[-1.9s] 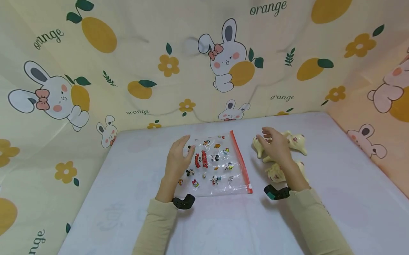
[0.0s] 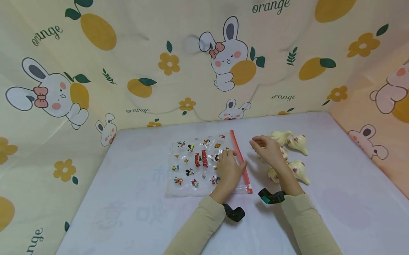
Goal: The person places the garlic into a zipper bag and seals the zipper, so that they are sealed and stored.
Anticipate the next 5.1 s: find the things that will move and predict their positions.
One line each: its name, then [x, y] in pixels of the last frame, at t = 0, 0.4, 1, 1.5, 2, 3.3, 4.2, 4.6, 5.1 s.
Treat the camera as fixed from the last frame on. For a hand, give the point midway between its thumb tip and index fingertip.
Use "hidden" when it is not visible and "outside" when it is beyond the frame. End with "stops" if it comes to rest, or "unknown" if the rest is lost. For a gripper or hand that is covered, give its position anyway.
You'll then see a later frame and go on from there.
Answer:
clear cartoon-printed bag with red zipper: [208, 164] [208, 164] [208, 164] [208, 163] [206, 162] [199, 161] [197, 159] stops
left hand: [245, 158] [246, 159] [245, 159] [241, 157] [238, 154] [231, 153] [223, 144] [215, 140] [215, 141]
right hand: [255, 140] [255, 140] [255, 141] [253, 144] [250, 149] [241, 157] stops

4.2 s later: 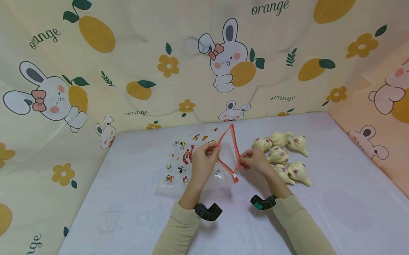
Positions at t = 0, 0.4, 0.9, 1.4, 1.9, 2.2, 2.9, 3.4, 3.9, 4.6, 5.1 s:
garlic bulb with purple spots: [281, 173] [281, 173] [281, 173] [281, 173] [281, 173] [281, 173] [281, 173] [281, 173] [281, 173] [277, 174] [269, 175]
left hand: [224, 146] [215, 142] stops
right hand: [242, 160] [243, 161] [242, 159] [243, 160] [241, 159] [240, 157] [252, 154] [266, 154] [276, 161] [283, 170] [274, 173]

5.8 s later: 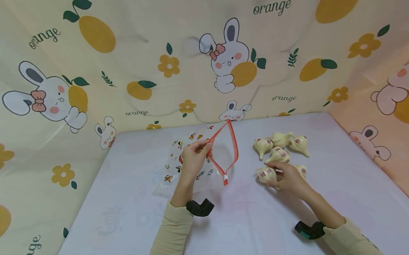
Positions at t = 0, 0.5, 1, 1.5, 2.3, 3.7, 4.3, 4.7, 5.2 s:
garlic bulb with purple spots: [268, 176] [266, 174] [261, 168] [256, 160] [251, 149] [237, 143] [235, 144] stops
right hand: [270, 174] [269, 173] [265, 166] [260, 157] [255, 147] [242, 141] [239, 142] stops

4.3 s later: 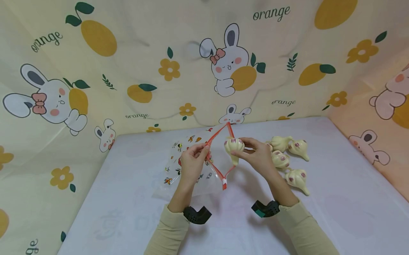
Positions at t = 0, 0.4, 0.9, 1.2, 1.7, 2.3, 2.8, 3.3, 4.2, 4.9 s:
garlic bulb with purple spots: [235, 147] [233, 148] [233, 149] [220, 154] hidden hidden hidden hidden hidden hidden
right hand: [239, 145] [238, 146] [238, 147] [238, 147] [237, 149] [244, 150] [252, 150] [263, 151] [282, 156] [295, 159]

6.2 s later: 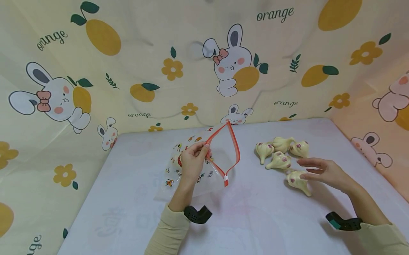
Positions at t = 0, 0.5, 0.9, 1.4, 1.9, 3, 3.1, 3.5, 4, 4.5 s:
garlic bulb with purple spots: [298, 180] [298, 180] [298, 179] [298, 179] [298, 179] [298, 176] [299, 175] [296, 172] [289, 167] [282, 163]
right hand: [303, 169] [303, 173] [304, 175] [303, 176] [301, 177] [303, 174] [303, 173] [301, 170] [294, 166] [287, 162]

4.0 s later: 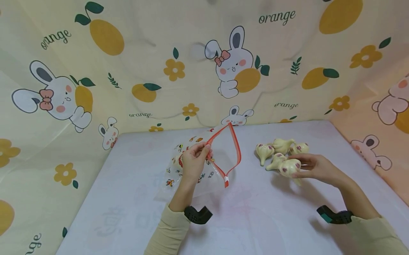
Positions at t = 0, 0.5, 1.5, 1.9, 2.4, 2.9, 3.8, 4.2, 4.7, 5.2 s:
garlic bulb with purple spots: [290, 168] [283, 164] [267, 157] [259, 155] [250, 152] [244, 148] [237, 145] [236, 146] [232, 148] hidden
right hand: [294, 167] [288, 163] [271, 156] [263, 155] [254, 151] [249, 148] [242, 144] stops

